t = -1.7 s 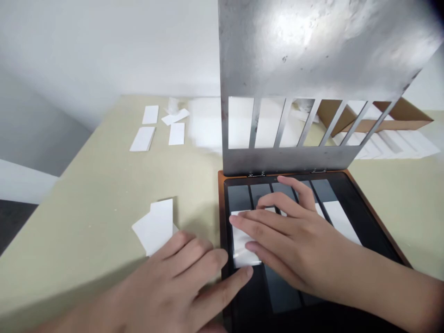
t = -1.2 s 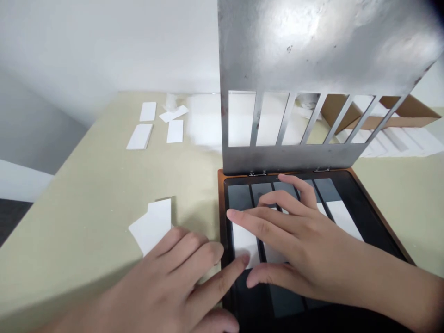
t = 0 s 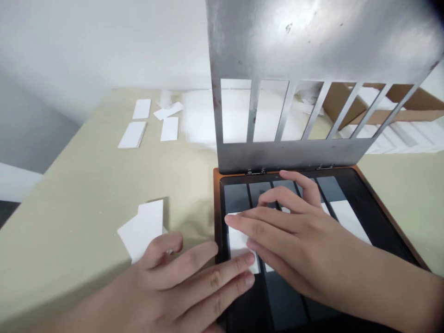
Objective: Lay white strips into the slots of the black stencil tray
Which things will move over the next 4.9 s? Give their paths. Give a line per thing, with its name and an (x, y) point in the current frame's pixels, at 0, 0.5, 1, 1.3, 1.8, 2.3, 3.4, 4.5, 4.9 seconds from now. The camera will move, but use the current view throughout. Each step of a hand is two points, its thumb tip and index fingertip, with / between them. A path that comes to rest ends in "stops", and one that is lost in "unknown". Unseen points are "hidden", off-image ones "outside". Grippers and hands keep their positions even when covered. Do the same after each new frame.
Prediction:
clear plastic film strip: (241, 235) (239, 239) (240, 237) (240, 235) (239, 242) (239, 244) (244, 236) stops
clear plastic film strip: (272, 242) (272, 242) (272, 242) (272, 242) (272, 242) (272, 242) (272, 242) (268, 230) (270, 230)
left hand: (234, 328)/(248, 281) (223, 304)/(242, 261) (219, 313)/(240, 283) (221, 303)/(238, 274) (232, 318)/(241, 275) (234, 301)/(242, 270) (272, 294)/(263, 273) outside/(285, 322) (269, 328)/(280, 275)
right hand: (262, 237)/(232, 223) (243, 279)/(231, 225) (246, 240)/(228, 222) (243, 245)/(230, 214) (244, 236)/(241, 228) (256, 238)/(246, 242) (289, 228)/(295, 226) (264, 250)/(281, 233) (268, 246)/(250, 195)

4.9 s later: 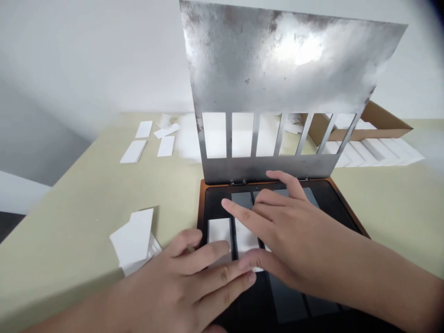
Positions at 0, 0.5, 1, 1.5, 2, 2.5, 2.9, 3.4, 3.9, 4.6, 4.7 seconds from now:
left hand: (238, 329)/(252, 279) (235, 322)/(245, 259) (225, 328)/(241, 277) (235, 295)/(243, 255) (215, 315)/(232, 271) outside/(247, 267) outside/(246, 269) (244, 328)/(249, 264) (235, 299)/(249, 263) (235, 290)/(249, 264) (235, 290)/(249, 265)
right hand: (242, 251)/(227, 204) (239, 271)/(228, 207) (253, 230)/(230, 213) (235, 279)/(229, 216) (247, 237)/(234, 218) (271, 221)/(237, 202) (248, 219)/(247, 215) (249, 230)/(254, 237) (254, 237)/(260, 247) stops

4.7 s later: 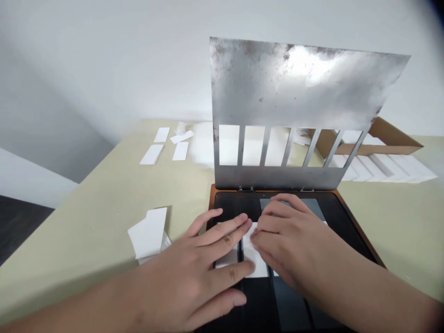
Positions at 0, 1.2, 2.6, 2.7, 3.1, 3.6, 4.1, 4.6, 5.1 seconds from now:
clear plastic film strip: (254, 250) (256, 237) stops
clear plastic film strip: (279, 252) (279, 252) (276, 237) (276, 237) (277, 237) (278, 240) stops
left hand: (241, 291)/(255, 268) (271, 271)/(278, 249) (265, 260)/(277, 255) (265, 260)/(282, 257) unknown
right hand: (257, 243)/(265, 254) (289, 258)/(289, 249) (282, 271)/(274, 223) (280, 266)/(275, 223) (283, 248)/(274, 225) (283, 263)/(274, 225) (289, 239)/(275, 224) (293, 254)/(272, 224) (285, 240)/(276, 229)

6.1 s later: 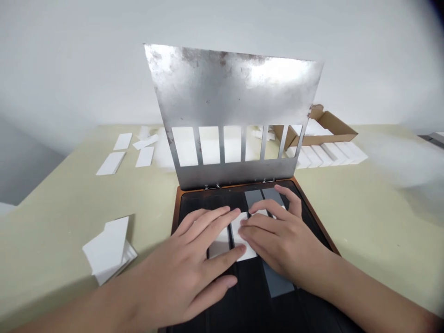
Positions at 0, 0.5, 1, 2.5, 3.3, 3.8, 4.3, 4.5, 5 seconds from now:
clear plastic film strip: (264, 233) (264, 233) (264, 233) (265, 231) (264, 226) stops
left hand: (228, 269)/(247, 249) (232, 273)/(247, 255) (247, 240)/(263, 231) (266, 300)/(279, 277) (270, 308)/(281, 276) (269, 296)/(282, 261) (269, 299)/(273, 256) (269, 295)/(273, 250) (261, 288)/(268, 242)
right hand: (253, 229)/(243, 236) (278, 225)/(271, 229) (279, 233)/(268, 230) (274, 258)/(258, 222) (272, 235)/(257, 216) (272, 229)/(257, 216) (273, 260)/(258, 213) (276, 261)/(258, 213) (274, 237)/(258, 215)

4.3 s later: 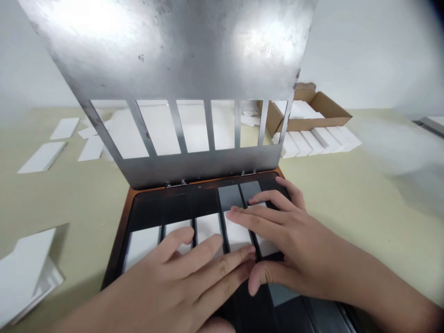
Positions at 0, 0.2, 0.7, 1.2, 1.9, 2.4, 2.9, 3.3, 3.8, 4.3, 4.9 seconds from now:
left hand: (238, 328)/(248, 270) (238, 324)/(247, 262) (227, 316)/(240, 254) (236, 322)/(250, 269) (239, 319)/(249, 254) (238, 319)/(247, 259) (237, 310)/(243, 255) (232, 306)/(246, 251) (236, 311)/(247, 256) (258, 265)/(260, 246) (261, 273)/(268, 244)
right hand: (244, 280)/(229, 218) (247, 281)/(230, 217) (248, 248)/(230, 220) (251, 234)/(231, 220) (240, 240)/(233, 204) (243, 223)/(230, 220) (248, 229)/(238, 233) (247, 232)/(236, 233) (263, 250)/(257, 259) (287, 212)/(274, 201) (282, 290)/(258, 211)

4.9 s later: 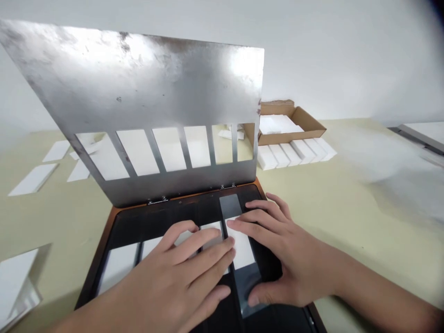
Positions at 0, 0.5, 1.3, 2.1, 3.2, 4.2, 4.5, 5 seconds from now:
clear plastic film strip: (241, 245) (237, 236) (237, 234) (238, 234) (238, 240) (239, 240) (238, 242) (247, 268)
left hand: (232, 288)/(240, 258) outside/(258, 287) (232, 299)/(249, 257) (239, 323)/(255, 273) (241, 314)/(253, 263) (228, 300)/(252, 258) (228, 301)/(251, 260) (217, 306)/(246, 281)
right hand: (250, 305)/(231, 226) (243, 241)/(232, 224) (248, 256)/(234, 221) (244, 238)/(231, 226) (244, 230)/(236, 231) (248, 239)/(239, 238) (254, 245)/(244, 247) (246, 258)/(229, 224)

